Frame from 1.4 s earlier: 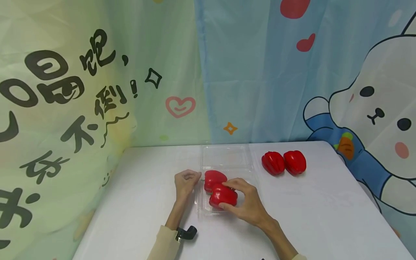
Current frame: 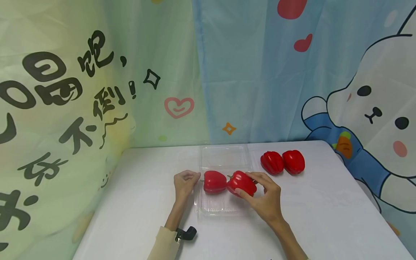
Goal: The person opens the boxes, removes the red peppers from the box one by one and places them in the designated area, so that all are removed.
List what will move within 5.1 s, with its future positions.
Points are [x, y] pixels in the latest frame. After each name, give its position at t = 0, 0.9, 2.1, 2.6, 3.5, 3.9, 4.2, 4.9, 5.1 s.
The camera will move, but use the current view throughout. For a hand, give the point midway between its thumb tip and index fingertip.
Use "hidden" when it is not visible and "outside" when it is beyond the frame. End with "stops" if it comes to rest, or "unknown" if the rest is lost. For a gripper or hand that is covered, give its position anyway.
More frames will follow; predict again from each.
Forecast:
red bell pepper: [242, 185] [255, 180] [272, 179] [276, 180] [282, 184] [282, 186] [283, 188] stops
right hand: [246, 179] [263, 172] [279, 170] [284, 172] [289, 175] [290, 177] [291, 180] stops

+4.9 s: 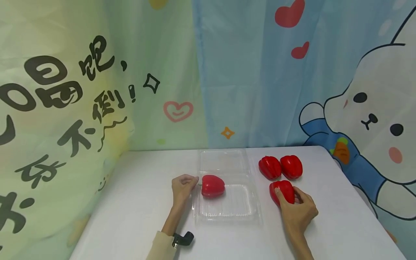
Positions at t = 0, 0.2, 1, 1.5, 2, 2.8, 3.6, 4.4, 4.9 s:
right hand: [289, 185] [289, 186] [287, 186] [287, 187] [288, 186] [279, 178] [247, 179] [231, 179] [225, 180]

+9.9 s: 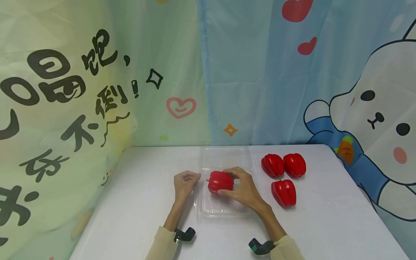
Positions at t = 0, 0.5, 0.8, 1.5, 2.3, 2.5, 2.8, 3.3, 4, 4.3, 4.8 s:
red bell pepper: [221, 183] [223, 182] [224, 181] [226, 180] [230, 178] [231, 178] [233, 178] [235, 177] [239, 176] [241, 175] [245, 174]
right hand: [225, 180] [227, 179] [228, 179] [230, 178] [235, 176] [236, 176] [237, 175] [239, 175] [244, 174] [246, 174] [249, 173]

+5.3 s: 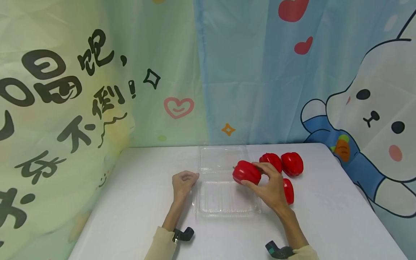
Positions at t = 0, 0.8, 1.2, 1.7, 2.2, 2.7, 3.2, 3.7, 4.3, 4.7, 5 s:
red bell pepper: [247, 173] [258, 173] [261, 173] [267, 173] [275, 171] [282, 171] [289, 174] [298, 176] [305, 178] [308, 181] [308, 182]
right hand: [252, 171] [263, 171] [267, 170] [273, 170] [281, 168] [287, 168] [296, 170] [304, 172] [311, 174] [313, 176] [314, 178]

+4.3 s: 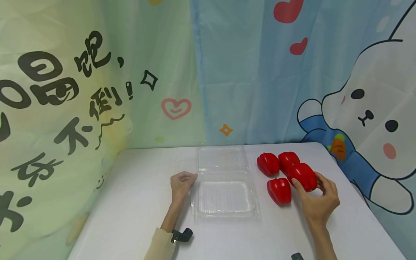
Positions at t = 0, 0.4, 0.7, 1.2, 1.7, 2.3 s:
red bell pepper: [302, 177] [305, 180] [305, 181] [306, 186] stops
right hand: [307, 173] [310, 175] [311, 177] [312, 182] [312, 184] [312, 186]

